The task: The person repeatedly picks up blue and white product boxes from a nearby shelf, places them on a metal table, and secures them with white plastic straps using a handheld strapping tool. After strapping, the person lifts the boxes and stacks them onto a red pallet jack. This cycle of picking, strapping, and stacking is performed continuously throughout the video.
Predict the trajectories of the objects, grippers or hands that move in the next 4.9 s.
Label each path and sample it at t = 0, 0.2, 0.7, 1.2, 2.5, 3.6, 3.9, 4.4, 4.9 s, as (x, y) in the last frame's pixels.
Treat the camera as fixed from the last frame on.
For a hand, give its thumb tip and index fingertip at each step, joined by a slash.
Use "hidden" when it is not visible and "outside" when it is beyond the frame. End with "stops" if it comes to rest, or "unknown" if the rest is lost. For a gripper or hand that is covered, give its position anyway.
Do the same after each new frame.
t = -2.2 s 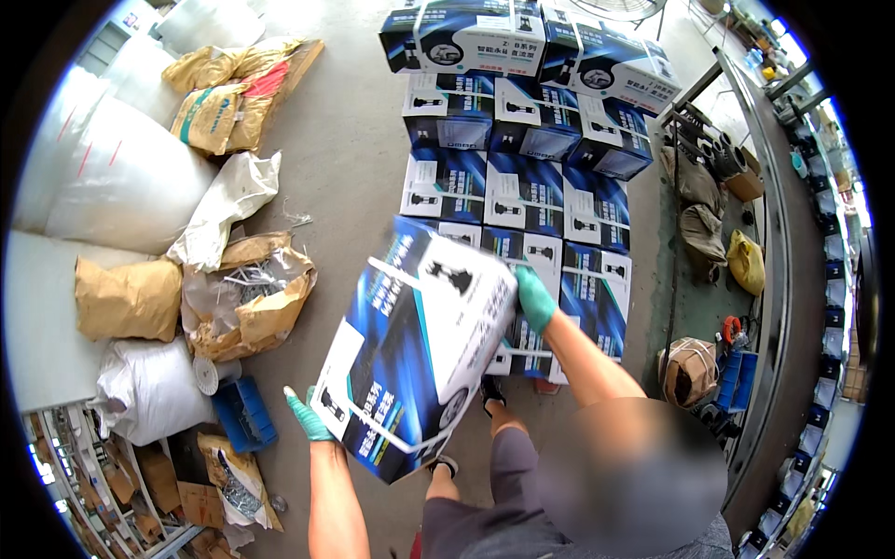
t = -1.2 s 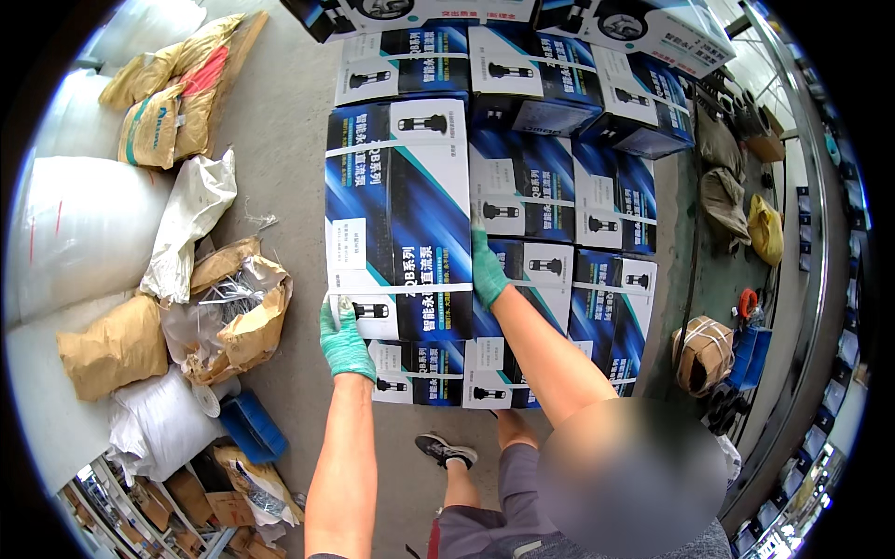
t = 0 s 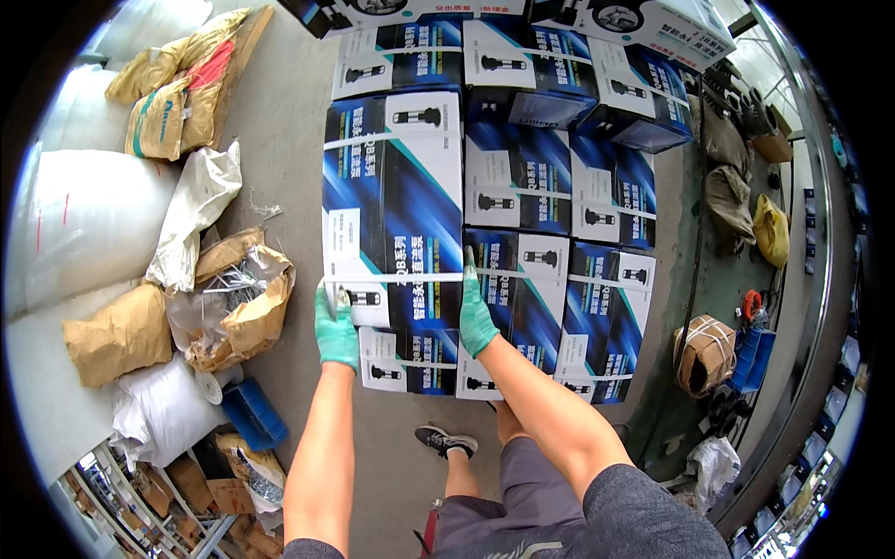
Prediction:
blue and white product box: (393, 210) (396, 208) (418, 172) hidden hidden hidden hidden hidden hidden
left hand: (345, 289)/(327, 276) (352, 284)/(329, 270) (449, 517)/(444, 507) (598, 532)/(600, 525) (721, 551)/(733, 540) outside outside outside outside
right hand: (475, 261)/(452, 252) (472, 270)/(465, 263) (613, 393)/(620, 391) (455, 453)/(461, 443) outside outside outside outside outside

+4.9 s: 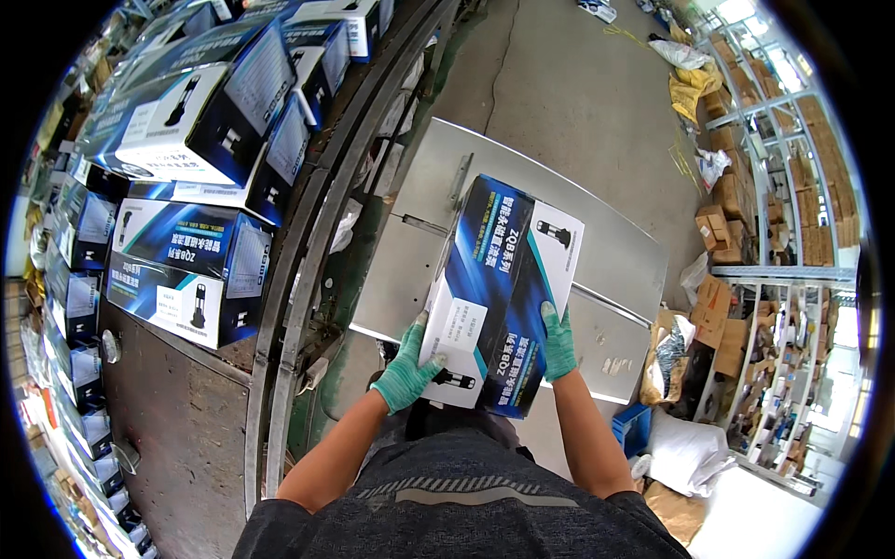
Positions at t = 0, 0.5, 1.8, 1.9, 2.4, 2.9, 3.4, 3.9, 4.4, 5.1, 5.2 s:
blue and white product box: (501, 296) (486, 300) (483, 296) (484, 292) (484, 292) (481, 299) (487, 298) (490, 298) (492, 296) (478, 296) (481, 296)
white plastic strap: hidden hidden (710, 316) (740, 304) (452, 164) (399, 142) (414, 129) (437, 161) (498, 223) stops
left hand: (444, 357)/(422, 315) (427, 356)/(405, 319) (517, 341)/(539, 327) (570, 350)/(590, 345) (427, 159)/(447, 145) (188, 71)/(202, 43) (366, 171)/(383, 173) (393, 198)/(402, 197) (427, 223)/(435, 201) (384, 331)/(392, 326) (383, 328)/(395, 331)
right hand: (543, 304)/(541, 288) (534, 304)/(539, 295) (727, 328)/(734, 317) (739, 316)/(753, 301) (610, 240)/(610, 221) (549, 233)/(570, 237) (559, 239)/(581, 244) (563, 243)/(583, 246) (561, 243)/(581, 247) (555, 239)/(569, 242) (558, 253)/(567, 250)

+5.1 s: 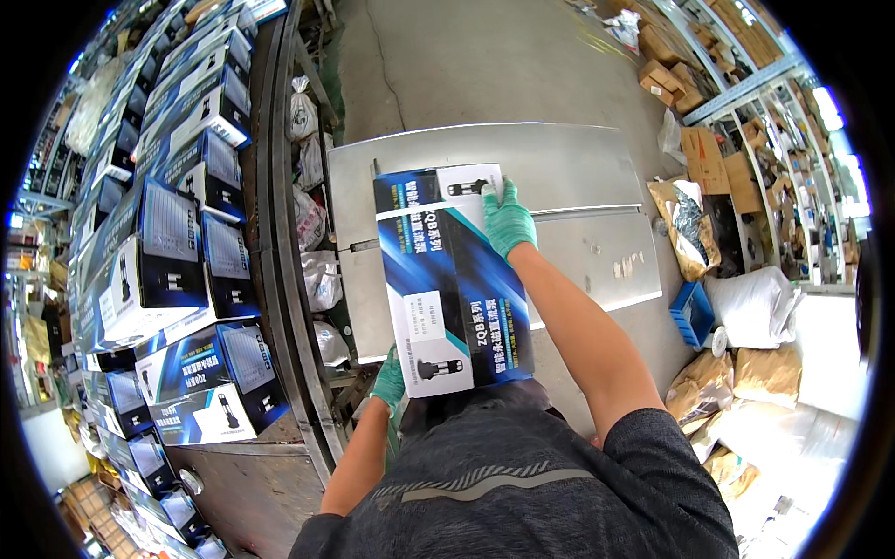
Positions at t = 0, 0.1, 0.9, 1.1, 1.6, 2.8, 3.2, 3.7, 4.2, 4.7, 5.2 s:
blue and white product box: (450, 279) (453, 278) (439, 209) (442, 181) (481, 171) (532, 184) (437, 178) (439, 176) (443, 176) stops
white plastic strap: (431, 207) (435, 207) (399, 129) (407, 109) (424, 107) hidden (425, 107) stops
white plastic strap: hidden hidden (572, 217) (572, 217) (572, 217) (272, 159) (301, 232) (296, 171) (369, 210) (388, 208) (462, 223)
left hand: (399, 349)/(406, 341) (397, 348)/(411, 344) (361, 294)/(384, 296) (361, 268)/(375, 274) (436, 262)/(400, 208) (391, 203)/(400, 188) (156, 283)/(153, 256) (252, 236)/(272, 229) (322, 245)/(336, 235) (345, 237)/(356, 231) (388, 246)/(386, 225)
right hand: (488, 190)/(509, 183) (499, 200)/(512, 191) (490, 275)/(484, 262) (478, 255)/(474, 241) (591, 225)/(595, 217) (495, 152)/(454, 109) (482, 188)/(507, 171) (483, 189)/(511, 171) (495, 191)/(518, 176) stops

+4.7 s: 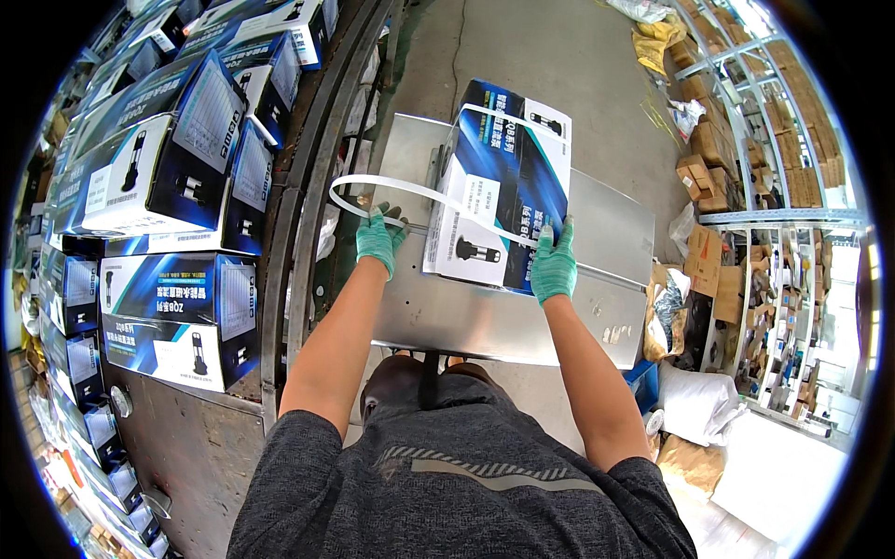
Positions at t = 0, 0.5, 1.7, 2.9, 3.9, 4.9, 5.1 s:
blue and white product box: (499, 189) (504, 188) (497, 192) (495, 322) (503, 542) outside outside
white plastic strap: (513, 119) (516, 120) (503, 119) (504, 320) (499, 557) outside outside
white plastic strap: (413, 189) (479, 232) (452, 246) hidden (536, 456) (529, 535) (537, 526)
left hand: (373, 206)/(384, 203) (414, 233)/(419, 210) (442, 226)/(431, 199) (515, 242)/(508, 241) (567, 511)/(548, 511) outside outside
right hand: (546, 229)/(568, 220) (546, 227)/(568, 221) (514, 134)/(540, 100) (526, 394)/(500, 376) outside outside outside

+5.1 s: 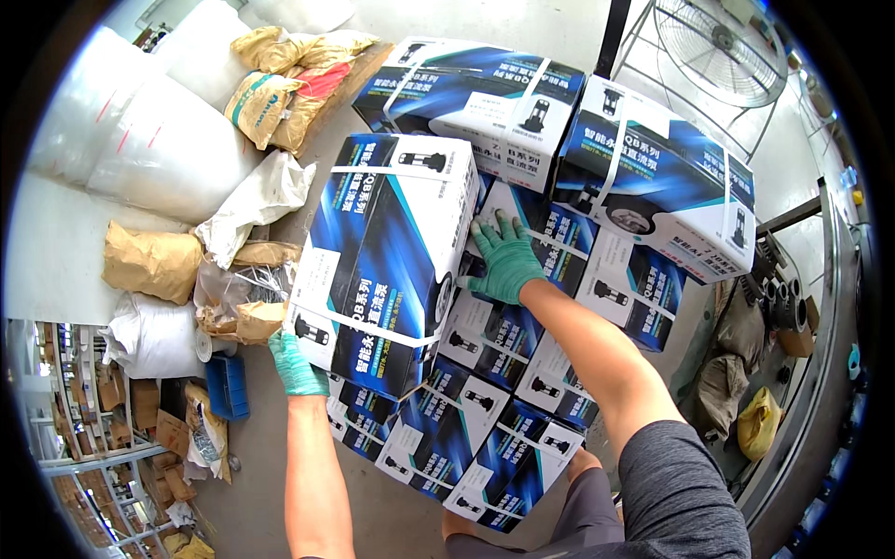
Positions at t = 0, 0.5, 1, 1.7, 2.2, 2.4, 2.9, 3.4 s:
blue and white product box: (383, 259) (382, 262) (394, 258) (392, 242) (393, 239) (388, 244) (388, 242) (413, 230)
white plastic strap: (392, 170) (393, 177) (401, 171) (410, 150) (414, 152) (407, 154) (403, 144) (424, 144)
white plastic strap: (361, 324) (362, 343) (381, 339) (352, 302) (353, 307) (342, 309) (349, 300) (379, 293)
left hand: (287, 321)/(293, 308) (297, 300)/(293, 295) (289, 350)/(307, 358) (282, 278)/(285, 275) (283, 271)/(285, 272) (275, 269)/(277, 270) (279, 265)/(279, 267) (359, 175)/(326, 149)
right hand: (464, 277)/(479, 219) (466, 277)/(476, 232) (472, 304)/(475, 255) (466, 297)/(466, 262) (457, 268)/(473, 243) (453, 267)/(471, 237) (457, 270)/(474, 240) (547, 152)/(533, 96)

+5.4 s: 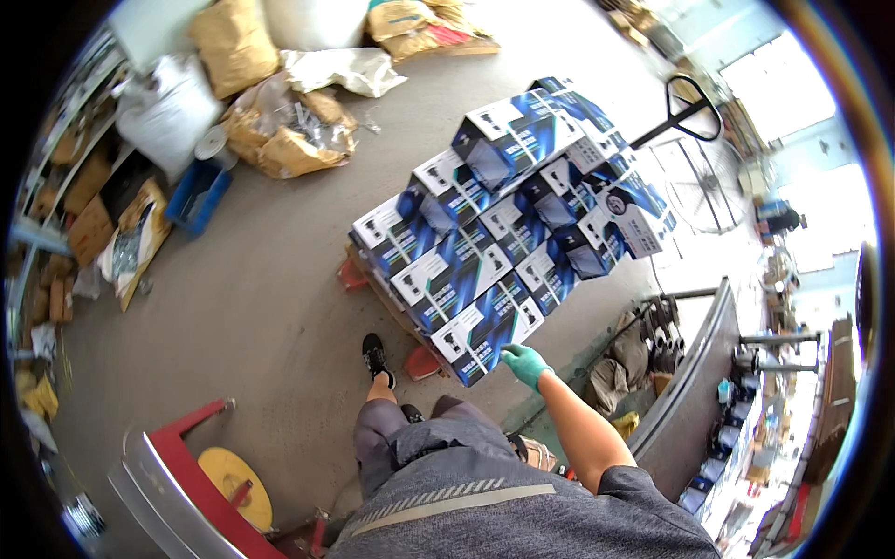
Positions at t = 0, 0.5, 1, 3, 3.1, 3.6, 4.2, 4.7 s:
blue and white product box: hidden outside outside outside outside outside (231, 547) (227, 554)
left hand: (338, 505)/(340, 500) (356, 558)/(354, 553) outside outside outside outside outside outside
right hand: (502, 355)/(503, 351) (488, 396)/(482, 389) (308, 412)/(311, 405) outside outside outside (199, 552)/(206, 548) outside

